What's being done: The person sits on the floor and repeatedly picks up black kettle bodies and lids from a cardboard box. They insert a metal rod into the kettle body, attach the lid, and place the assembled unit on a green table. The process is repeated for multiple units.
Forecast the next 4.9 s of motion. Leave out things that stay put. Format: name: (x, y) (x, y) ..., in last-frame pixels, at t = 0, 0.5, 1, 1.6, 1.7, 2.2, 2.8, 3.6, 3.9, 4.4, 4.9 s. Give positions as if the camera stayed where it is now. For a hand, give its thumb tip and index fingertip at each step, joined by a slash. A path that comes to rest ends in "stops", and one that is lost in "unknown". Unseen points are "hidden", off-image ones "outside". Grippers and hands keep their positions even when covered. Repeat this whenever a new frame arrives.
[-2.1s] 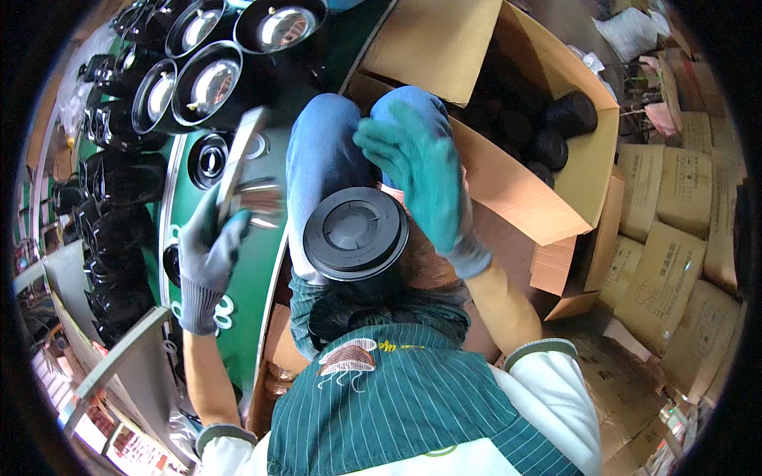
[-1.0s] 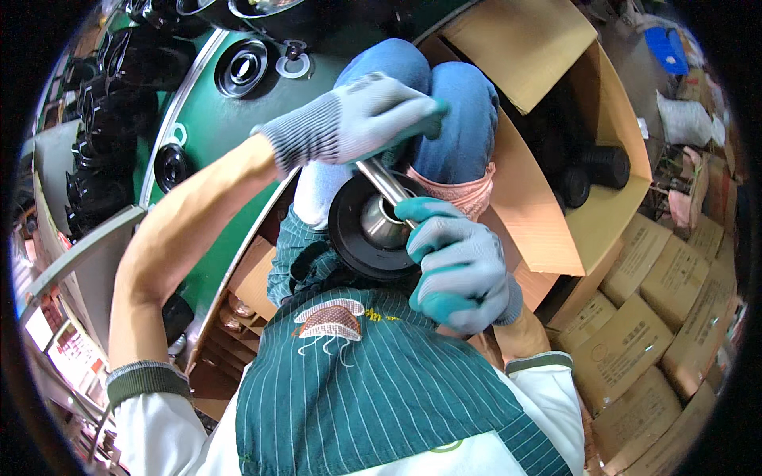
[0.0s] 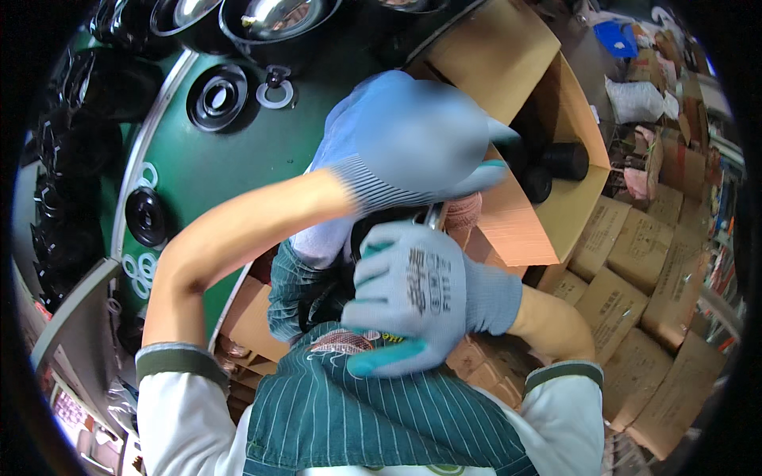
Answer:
metal T-handle wrench: (433, 219) (385, 236) (392, 183) (412, 226) (405, 247) (266, 144) (200, 184) stops
black kettle body: (363, 238) (363, 238) (363, 238) (363, 238) (363, 238) (374, 248) (417, 189) (82, 222) (81, 202) (56, 243) hidden
black kettle body: (280, 26) (280, 26) (280, 26) (280, 26) (280, 26) (280, 26) (280, 26) (280, 26) (280, 26) (263, 39) (379, 177)
round black base cap: (387, 228) (405, 263) (405, 263) (386, 281) (390, 286) (391, 257) (552, 224) hidden hidden hidden hidden
left hand: (501, 170)/(488, 138) (425, 213)/(366, 207) (407, 248)/(368, 195) (390, 275)/(391, 216) (372, 284)/(397, 215) (315, 183)/(281, 134) (255, 257)/(191, 217) (79, 218)/(67, 221) (74, 203)/(55, 213) (127, 204)/(90, 177) (291, 185)/(288, 155)
right hand: (363, 362)/(366, 321) (471, 253)/(452, 198) (400, 120)/(375, 122) (455, 204)/(439, 187) (481, 229)/(443, 216) (389, 308)/(416, 228) (518, 252)/(510, 165) (399, 167)/(363, 147) (362, 141)/(363, 88) (281, 136)/(289, 91) (493, 327)/(519, 293)

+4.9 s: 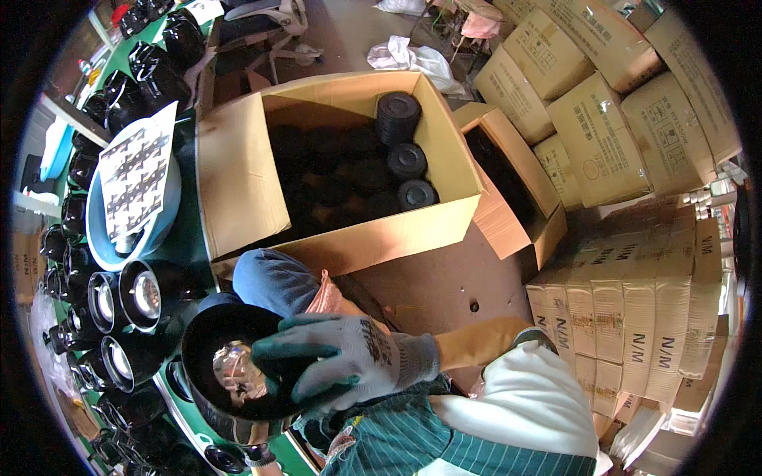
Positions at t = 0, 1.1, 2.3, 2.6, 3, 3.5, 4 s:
black kettle body: (242, 371) (231, 373) (277, 409) (266, 405) (257, 423) (257, 420) (253, 417)
round black base cap: hidden hidden (298, 373) (298, 361) (262, 407) (268, 415) (256, 416)
left hand: (249, 390)/(237, 375) (236, 366)/(229, 353) (240, 426)/(226, 413) (238, 423)/(226, 410) (236, 430)/(221, 415) (237, 425)/(223, 411) (225, 425)/(209, 409)
right hand: (322, 417)/(299, 393) (381, 134)/(384, 127) (294, 387)/(260, 326) (318, 402)/(259, 342) (286, 401)/(235, 367) (284, 407)/(229, 364) (300, 446)/(226, 361)

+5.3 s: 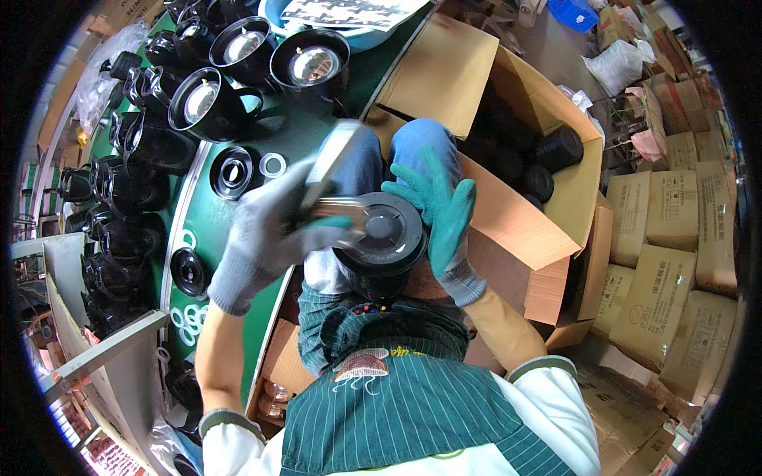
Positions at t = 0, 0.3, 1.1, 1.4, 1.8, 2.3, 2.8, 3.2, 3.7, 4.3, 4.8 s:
metal T-handle wrench: (319, 196) (396, 201) (384, 246) (371, 254) (358, 219) (361, 252) (358, 182) (376, 220) (251, 194) (238, 238) (238, 238)
black kettle body: (379, 271) (373, 272) (373, 272) (373, 272) (373, 272) (373, 272) (373, 272) (373, 272) (381, 274) (350, 183) (140, 310)
round black base cap: (381, 232) (391, 237) (373, 261) (368, 266) (368, 235) (372, 257) (372, 257) (368, 265) (369, 251) (368, 113) hidden
left hand: (338, 234)/(327, 172) (383, 245)/(389, 175) (355, 164)/(367, 146) (375, 179)/(395, 159) (429, 153)/(455, 129) (371, 231)/(342, 219) (384, 238)/(332, 202) (383, 275)/(373, 220) (284, 214)/(258, 188) (268, 291)/(217, 255) (149, 324)/(131, 331)
right hand: (464, 177)/(419, 153) (432, 173)/(418, 150) (472, 238)/(421, 242) (418, 338)/(405, 315) (326, 336)/(333, 309) (497, 199)/(428, 170) (378, 149)/(345, 155) (396, 211)/(398, 179) (381, 295)/(395, 217) (397, 142)/(360, 136) (263, 211)/(251, 235)

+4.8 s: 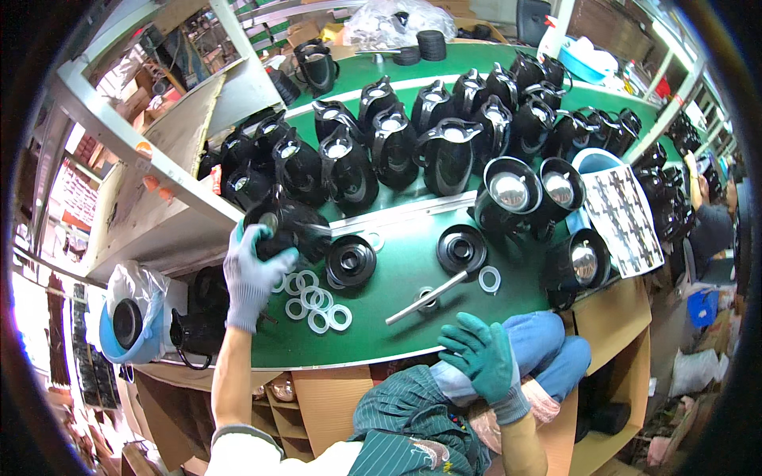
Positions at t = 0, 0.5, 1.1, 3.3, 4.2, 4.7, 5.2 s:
black kettle body: (288, 228) (300, 185) (393, 190) hidden hidden hidden hidden
black kettle body: (577, 264) (577, 264) (592, 268) (517, 380) (490, 391) (498, 395) (505, 391)
round black base cap: hidden hidden hidden (590, 417) (561, 448) (544, 439) (546, 422)
left hand: (295, 257)/(269, 235) (303, 181)/(288, 162) (424, 243)/(435, 210) (488, 353)/(497, 345) (475, 341)/(482, 346) (501, 369)/(515, 349) (508, 367)/(528, 356)
right hand: (495, 324)/(459, 318) (555, 354)/(532, 339) (562, 297)/(585, 283) (554, 449)/(606, 385) outside/(590, 416) (552, 443)/(557, 402) (555, 406)/(554, 388)

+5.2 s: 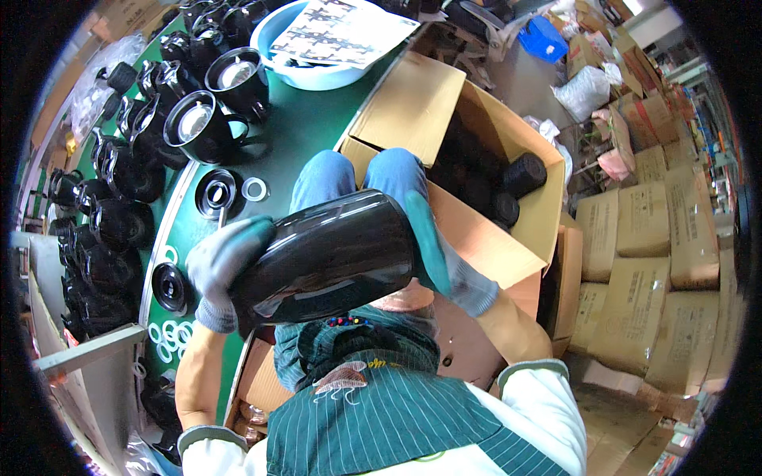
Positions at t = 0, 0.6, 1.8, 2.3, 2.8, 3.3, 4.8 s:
metal T-handle wrench: (221, 219) (221, 219) (224, 242) (352, 224) (345, 236) (334, 231) (333, 214)
black kettle body: (327, 259) (293, 254) (345, 287) (350, 304) stops
round black base cap: (411, 244) (359, 231) (347, 249) (364, 253) (351, 262) (343, 270) (348, 272)
left hand: (262, 250)/(260, 226) (241, 263)/(246, 234) (233, 256)/(215, 237) (352, 267)/(329, 215) (313, 222)/(317, 200) (357, 171)/(360, 172) (360, 251)/(317, 232)
right hand: (400, 224)/(390, 209) (373, 301)/(370, 188) (350, 289)/(341, 203) (378, 173)/(351, 157) (393, 194)/(364, 197) (396, 335)/(395, 309) (336, 160)/(306, 171)

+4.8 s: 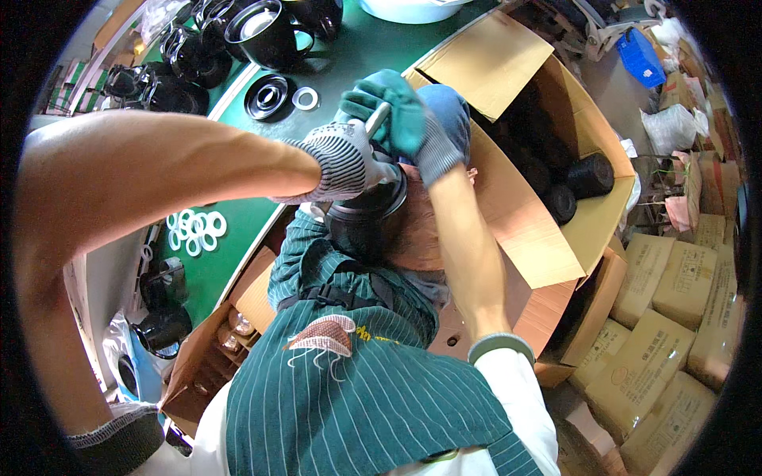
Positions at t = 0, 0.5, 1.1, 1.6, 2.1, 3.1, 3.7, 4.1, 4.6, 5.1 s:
metal T-handle wrench: (371, 129) (370, 135) (363, 164) (269, 106) (251, 144) stops
black kettle body: (363, 236) (363, 236) (363, 236) (366, 218) (376, 125) (180, 100) (180, 91) (180, 91) hidden hidden
black kettle body: (264, 33) (264, 33) (264, 33) (264, 33) (264, 33) (264, 33) (259, 28) (288, 51) (343, 136) (255, 156)
round black base cap: (371, 196) (372, 194) (350, 199) (375, 184) (456, 82) hidden hidden hidden hidden hidden
left hand: (389, 175)/(353, 147) (398, 171)/(353, 138) (355, 207)/(376, 149) (296, 130)/(281, 105) (270, 195)/(243, 153) (184, 100)/(163, 96) (203, 108)/(182, 85) (213, 115)/(212, 99) (309, 120)/(308, 103) (318, 133)/(310, 122)
right hand: (391, 80)/(358, 85) (370, 91)/(347, 90) (431, 126)/(409, 110) (365, 237)/(390, 159) (441, 113)/(451, 95) (388, 116)/(359, 121) (261, 52)/(258, 32) (298, 99)/(317, 62) (371, 211)/(393, 159) (501, 161)/(515, 151)

